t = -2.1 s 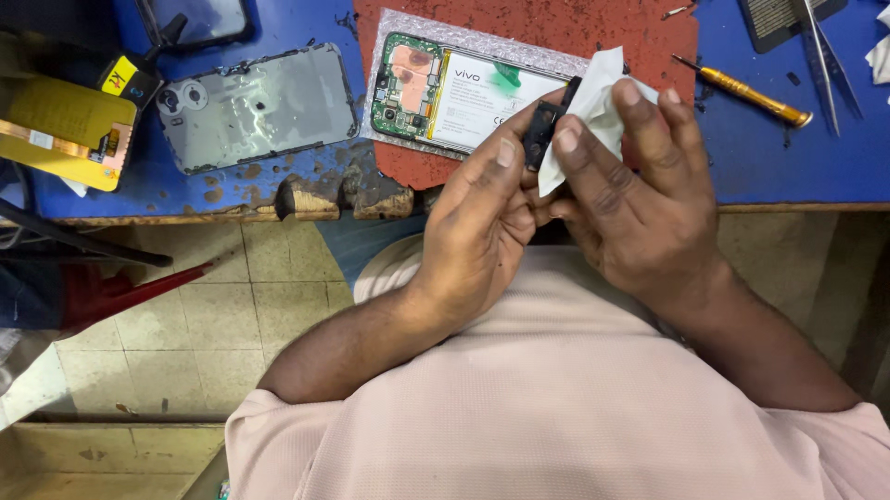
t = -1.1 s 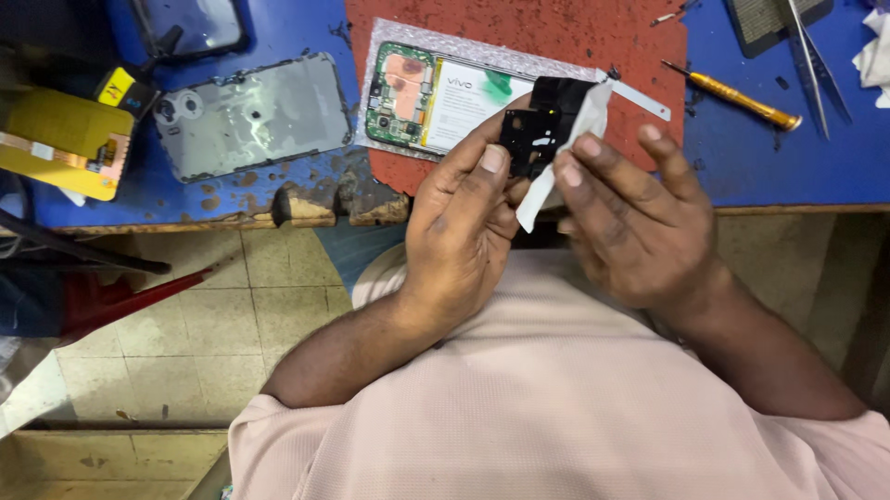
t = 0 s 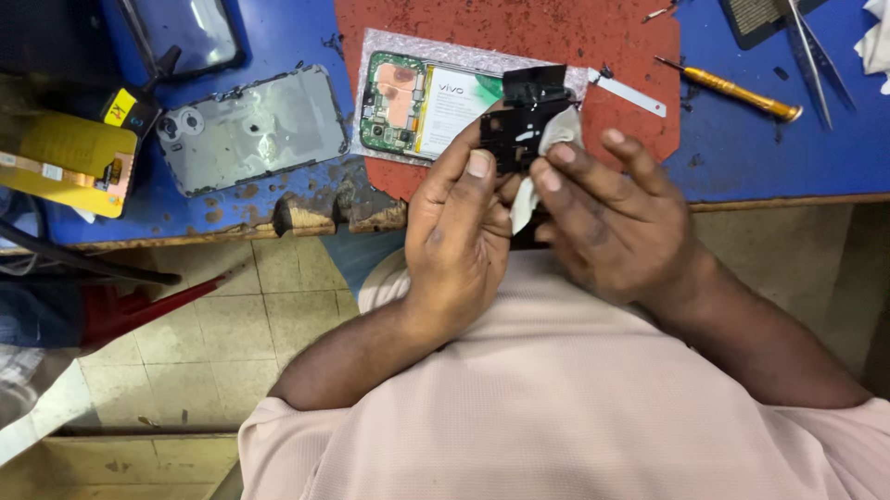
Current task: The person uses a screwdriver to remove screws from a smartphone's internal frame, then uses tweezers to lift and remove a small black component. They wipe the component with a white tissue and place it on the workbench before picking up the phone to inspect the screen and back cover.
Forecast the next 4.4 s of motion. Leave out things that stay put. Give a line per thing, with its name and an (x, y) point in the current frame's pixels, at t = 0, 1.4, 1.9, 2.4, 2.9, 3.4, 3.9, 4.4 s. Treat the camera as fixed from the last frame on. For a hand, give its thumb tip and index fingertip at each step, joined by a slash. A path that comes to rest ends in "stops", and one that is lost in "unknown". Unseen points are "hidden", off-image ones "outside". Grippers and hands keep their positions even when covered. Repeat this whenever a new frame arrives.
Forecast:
black plastic motherboard cover: (526, 128) (553, 145) (564, 208) (563, 204) (545, 159) (548, 168) (528, 147) (535, 149)
white tissue: (548, 156) (534, 181) (609, 192) (605, 211) (589, 167) (595, 148) (687, 108) (668, 110)
left hand: (475, 160)/(509, 121) (509, 174)/(518, 105) (557, 243)/(544, 180) (548, 212)/(539, 204) (511, 178)/(513, 176) (533, 194)/(527, 197) (500, 177)/(506, 199) (510, 182)/(513, 197)
right hand: (536, 213)/(543, 171) (549, 184)/(540, 179) (616, 201)/(637, 190) (595, 194)/(620, 188) (586, 173)/(590, 158) (571, 179)/(580, 164) (711, 86)/(668, 94) (691, 95)/(666, 49)

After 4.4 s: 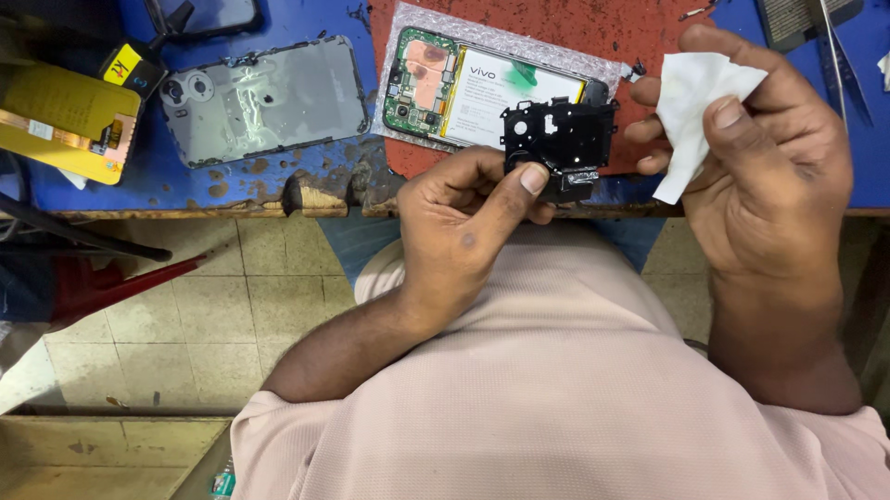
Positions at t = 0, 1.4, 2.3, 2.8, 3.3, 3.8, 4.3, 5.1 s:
black plastic motherboard cover: (559, 143) (624, 127) hidden hidden hidden hidden hidden outside
white tissue: (695, 111) hidden (810, 67) stops
opened vivo smartphone: (492, 97) (492, 97) (492, 97) (501, 131) (498, 154) (551, 69) outside outside
left hand: (531, 175)/(532, 191) (511, 198)/(525, 187) (404, 162)/(400, 150) (369, 150)/(364, 133) (345, 141)/(345, 129) (273, 148)/(259, 94) outside outside
right hand: (721, 98)/(695, 52) (655, 125)/(709, 82) (702, 19)/outside (528, 210)/(533, 125) (537, 212)/(517, 146) (604, 106)/(621, 70) outside outside

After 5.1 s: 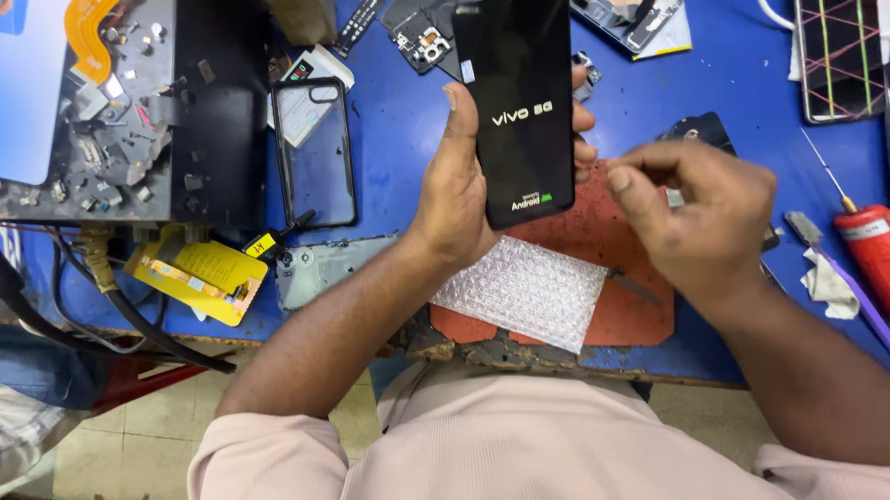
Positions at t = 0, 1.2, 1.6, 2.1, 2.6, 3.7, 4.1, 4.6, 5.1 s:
opened vivo smartphone: (517, 111) (549, 76) (550, 61) (545, 53) (543, 53) (551, 62) (578, 76) (617, 42) (671, 18)
left hand: (441, 84)/(568, 83) (472, 71)/(577, 74) (470, 58)/(587, 80) (466, 57)/(586, 78) (465, 55)/(584, 75) (471, 69)/(586, 88) (498, 80)/(599, 84) (543, 103)/(564, 85) (583, 165)/(587, 50)
right hand: (615, 169)/(625, 172) (540, 205)/(527, 172) (606, 157)/(603, 146) (619, 146)/(608, 137) (621, 140)/(612, 134) (569, 183)/(556, 141) (573, 176)/(562, 151) (606, 143)/(594, 117) (650, 119)/(636, 98)

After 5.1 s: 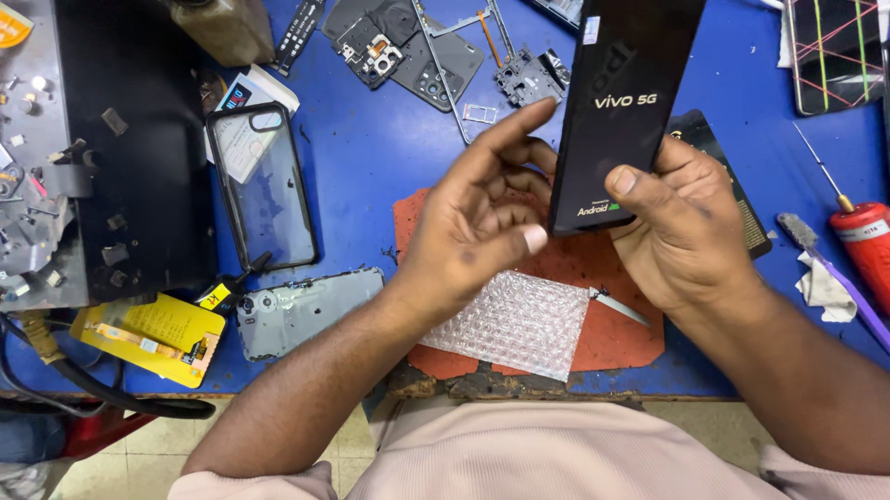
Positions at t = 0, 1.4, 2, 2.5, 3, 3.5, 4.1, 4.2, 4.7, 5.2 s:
opened vivo smartphone: (626, 92) (529, 178) (522, 179) (522, 178) (523, 179) (523, 176) (517, 177) (513, 181) (554, 240) (558, 243)
left hand: (549, 236)/(542, 113) (560, 239)/(505, 103) (546, 248)/(503, 88) (542, 246)/(499, 89) (544, 245)/(502, 89) (546, 244)/(501, 90) (544, 220)/(508, 98) (539, 211)/(519, 111) (557, 267)/(574, 203) (558, 271)/(574, 208)
right hand: (621, 173)/(605, 148) (572, 222)/(572, 181) (559, 233)/(579, 185) (560, 234)/(577, 182) (562, 233)/(580, 185) (562, 233)/(581, 181) (546, 248)/(574, 189) (542, 259)/(575, 192) (590, 225)/(596, 220) (591, 235)/(581, 212)

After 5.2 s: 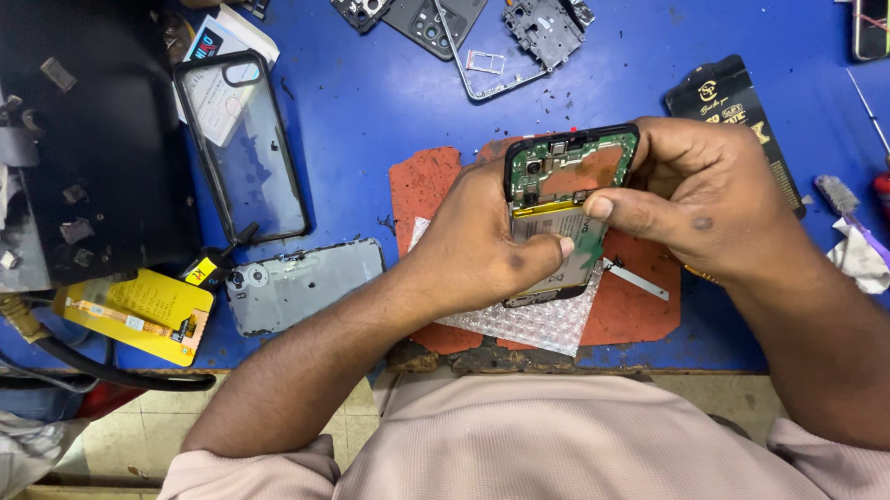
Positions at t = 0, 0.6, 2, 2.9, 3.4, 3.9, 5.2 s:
opened vivo smartphone: (563, 212) (575, 217) (564, 217) (505, 132) (599, 48) (558, 59) (562, 75)
left hand: (562, 243)/(581, 173) (566, 248)/(583, 198) (564, 247)/(575, 191) (523, 150)/(522, 72) (523, 145)/(500, 37) (529, 128)/(526, 101) (525, 128)/(514, 81)
right hand: (600, 203)/(590, 177) (574, 225)/(587, 200) (600, 208)/(579, 181) (516, 261)/(548, 176) (617, 128)/(625, 78) (592, 155)/(589, 99) (603, 152)/(586, 105)

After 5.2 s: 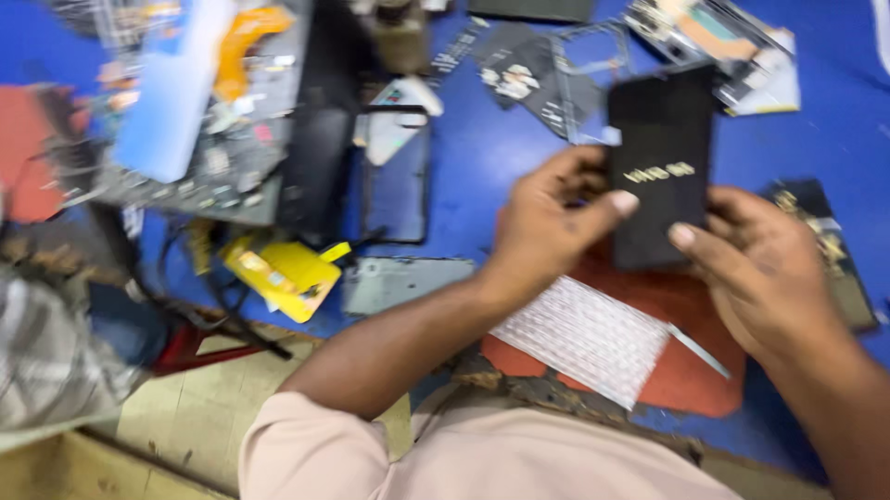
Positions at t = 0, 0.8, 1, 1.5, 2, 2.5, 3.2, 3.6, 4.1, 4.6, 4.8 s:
opened vivo smartphone: (661, 167) (631, 189) (620, 176) (627, 180) (627, 178) (625, 177) (627, 177) (619, 169) (614, 172) (616, 174) (621, 173)
left hand: (626, 198)/(622, 164) (561, 156)/(678, 164) (554, 152)/(668, 171) (562, 151)/(673, 177) (559, 149)/(674, 176) (560, 150)/(671, 175) (561, 147)/(673, 175) (554, 144)/(668, 168) stops
right hand: (684, 231)/(674, 194) (639, 259)/(634, 207) (671, 242)/(676, 216) (725, 213)/(733, 221) (723, 210)/(726, 218) (715, 211)/(721, 223) (710, 215)/(714, 220) (706, 220)/(713, 228) stops

